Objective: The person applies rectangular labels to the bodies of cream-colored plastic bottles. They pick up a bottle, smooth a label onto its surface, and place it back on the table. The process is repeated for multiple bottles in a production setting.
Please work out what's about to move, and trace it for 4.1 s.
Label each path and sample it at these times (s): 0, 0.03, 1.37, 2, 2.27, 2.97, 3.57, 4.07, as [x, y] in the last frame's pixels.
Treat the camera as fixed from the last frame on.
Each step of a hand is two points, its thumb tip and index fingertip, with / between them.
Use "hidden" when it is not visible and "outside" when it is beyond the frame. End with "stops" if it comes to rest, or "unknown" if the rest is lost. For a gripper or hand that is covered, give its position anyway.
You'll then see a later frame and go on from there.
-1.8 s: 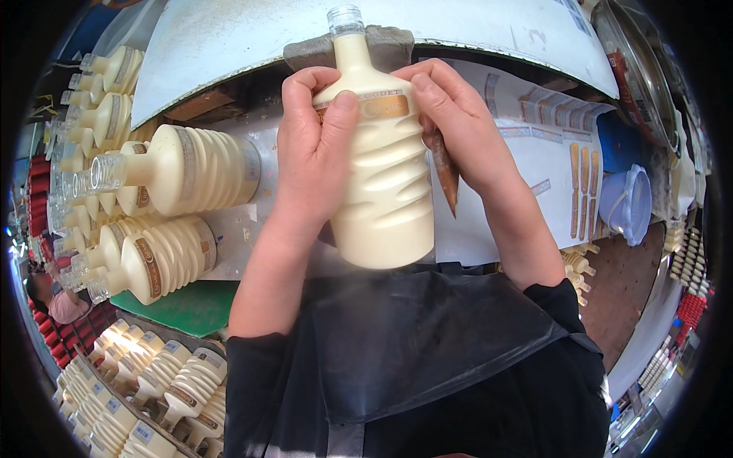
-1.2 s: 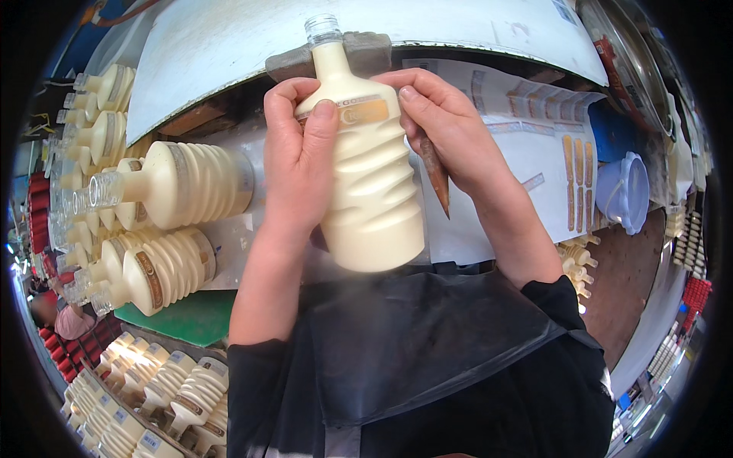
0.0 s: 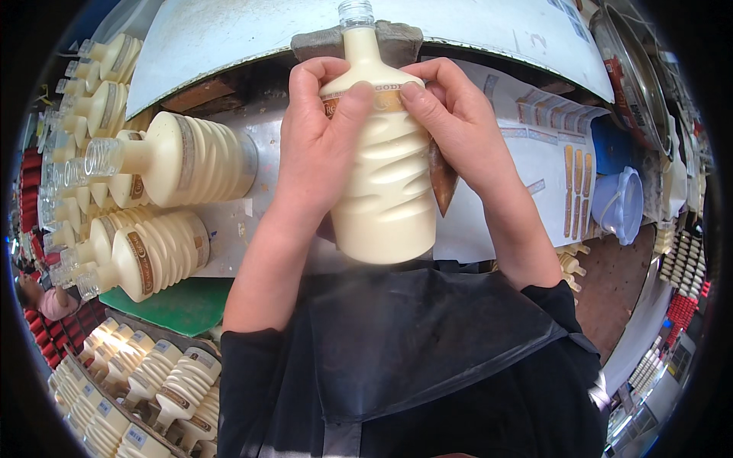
flat brown scraper: [442, 180] [442, 180] hidden [439, 181] [439, 181] [436, 103] [466, 150] [444, 169]
left hand: [365, 83]/[343, 70] [365, 83]/[343, 70] [357, 88]/[343, 69] [367, 77]/[342, 66] [364, 79]/[343, 68] [348, 77]/[343, 68] [284, 76]/[347, 65] [328, 82]/[351, 71]

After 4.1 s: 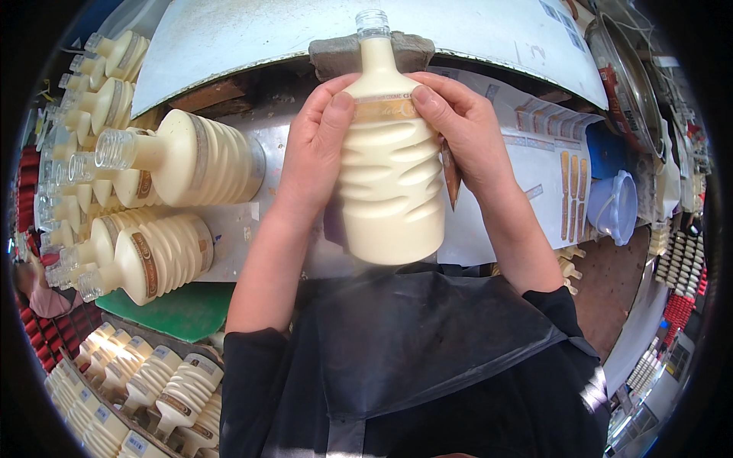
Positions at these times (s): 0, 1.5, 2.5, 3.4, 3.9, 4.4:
flat brown scraper: [450, 174] [445, 182] [461, 179] [449, 182] [443, 183] [405, 78]
left hand: [344, 88]/[363, 78] [336, 93]/[364, 82] [405, 150]/[348, 88] [329, 88]/[362, 80] [347, 88]/[358, 73] [336, 90]/[357, 72]
right hand: [413, 90]/[402, 80] [401, 106]/[412, 90] [422, 99]/[421, 81] [405, 111]/[409, 88] [413, 96]/[406, 83] [417, 76]/[411, 51]

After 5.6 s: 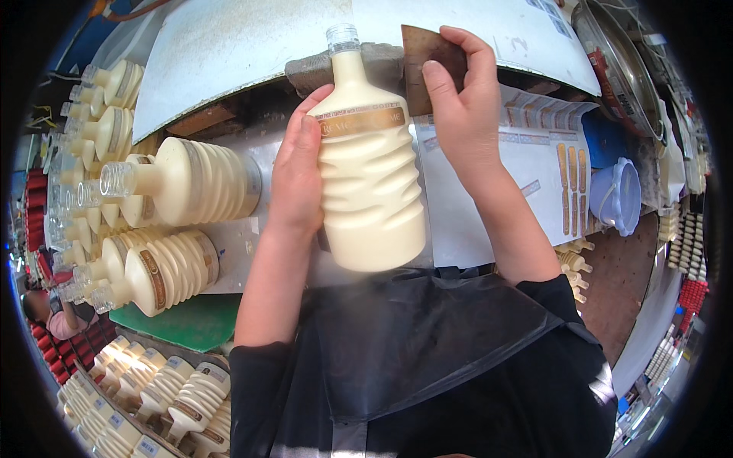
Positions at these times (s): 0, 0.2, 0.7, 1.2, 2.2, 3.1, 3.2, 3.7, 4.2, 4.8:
cream ribbed bottle: [368, 171] [368, 172] [368, 176] [367, 191] [369, 173] stops
flat brown scraper: [428, 66] [408, 79] [353, 67] [309, 61] [345, 165] [343, 113] [337, 136] [362, 124] [399, 80] [408, 79]
left hand: [304, 108]/[334, 89] [283, 106]/[336, 86] [276, 107]/[348, 82] [274, 110]/[351, 81] [279, 111]/[339, 86] [257, 120]/[338, 88] [256, 119]/[337, 87] [296, 111]/[339, 88] [354, 109]/[341, 91] [317, 115]/[334, 97]
right hand: [427, 66]/[441, 34] [408, 64]/[412, 34] [362, 59]/[360, 19] [328, 84]/[321, 33] [379, 191]/[353, 175] [378, 131]/[342, 118] [367, 156]/[330, 148] [385, 124]/[377, 96] [408, 76]/[412, 38] [418, 74]/[425, 41]

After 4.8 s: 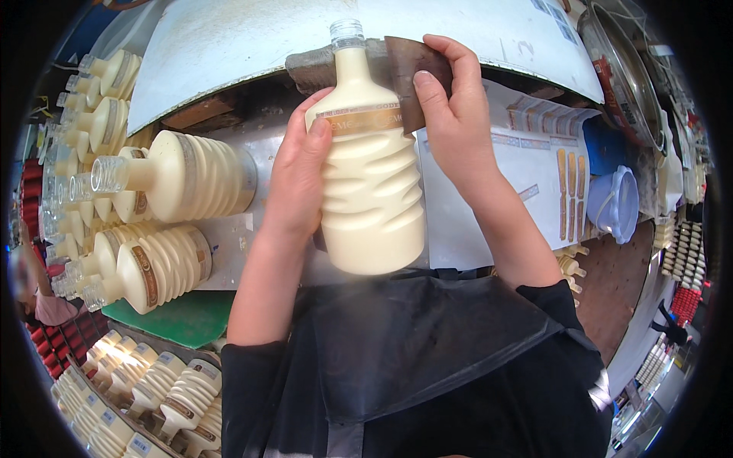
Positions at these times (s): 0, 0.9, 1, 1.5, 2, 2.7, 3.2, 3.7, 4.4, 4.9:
cream ribbed bottle: [369, 171] [375, 181] [375, 181] [385, 192] [389, 204] [371, 169] [370, 171] [358, 168] [365, 167] [351, 165]
flat brown scraper: [412, 78] [371, 69] [388, 65] [337, 56] [321, 59] [413, 68] [416, 113] [336, 121] [503, 148] [523, 226]
left hand: [317, 111]/[335, 93] [399, 155]/[342, 88] [401, 153]/[342, 84] [413, 151]/[341, 89] [416, 147]/[349, 82] [316, 106]/[341, 91] [344, 161]/[307, 97] [373, 184]/[305, 119] [367, 195]/[302, 122] [352, 208]/[290, 145]
right hand: [423, 73]/[431, 39] [382, 70]/[388, 24] [399, 67]/[408, 24] [350, 66]/[345, 18] [341, 69]/[333, 23] [418, 71]/[429, 34] [428, 109]/[425, 76] [361, 167]/[349, 147] [516, 120]/[503, 125] [536, 185]/[535, 178]

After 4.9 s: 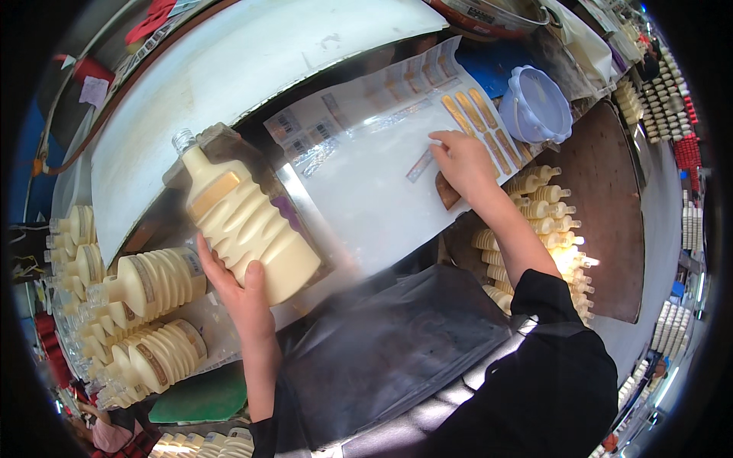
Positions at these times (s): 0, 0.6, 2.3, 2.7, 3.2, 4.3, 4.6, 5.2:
flat brown scraper: [447, 190] hidden [496, 43] [363, 308] [363, 279] stops
rectangular label with gold emblem: hidden hidden [433, 18] [259, 278] [283, 257] stops
left hand: [255, 259]/[202, 233] [261, 258]/[207, 232] [251, 261]/[211, 230] [225, 282]/[222, 245] [259, 268]/[232, 245] [253, 273]/[228, 242] [255, 274]/[228, 243] [259, 273]/[227, 242]
right hand: [436, 146]/[435, 140] [379, 96]/[378, 89] [436, 1]/[438, 3] [286, 261]/[281, 261] [307, 235]/[314, 237] [300, 245]/[300, 222] stops

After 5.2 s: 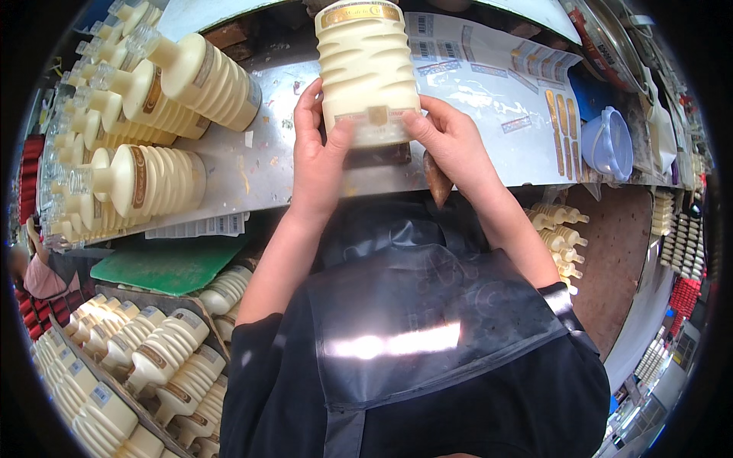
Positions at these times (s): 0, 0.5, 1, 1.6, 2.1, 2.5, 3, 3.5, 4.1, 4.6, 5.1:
flat brown scraper: [438, 179] [433, 182] [432, 182] [435, 181] [434, 177] [455, 168] [458, 167] [464, 191] [453, 183] [437, 182] [438, 182]
rectangular label with gold emblem: [377, 116] [377, 118] [377, 118] [378, 117] [378, 115] [391, 112] [394, 111] [360, 111] [367, 116] [371, 115] [373, 117]
left hand: [346, 117]/[319, 78] [353, 117]/[322, 81] [350, 121]/[321, 83] [352, 113]/[325, 81] [352, 119]/[320, 82] [381, 144]/[329, 91] [380, 143]/[332, 93] [360, 139]/[319, 95] [365, 142]/[323, 96] [342, 116]/[325, 96] [348, 117]/[325, 96]
right hand: [404, 115]/[402, 106] [398, 122]/[403, 112] [398, 120]/[404, 109] [397, 119]/[403, 110] [405, 111]/[403, 112] [438, 100]/[426, 120] [436, 106]/[422, 124] [445, 138]/[413, 111] [434, 132]/[412, 112] [405, 115]/[402, 106] [404, 117]/[402, 105]

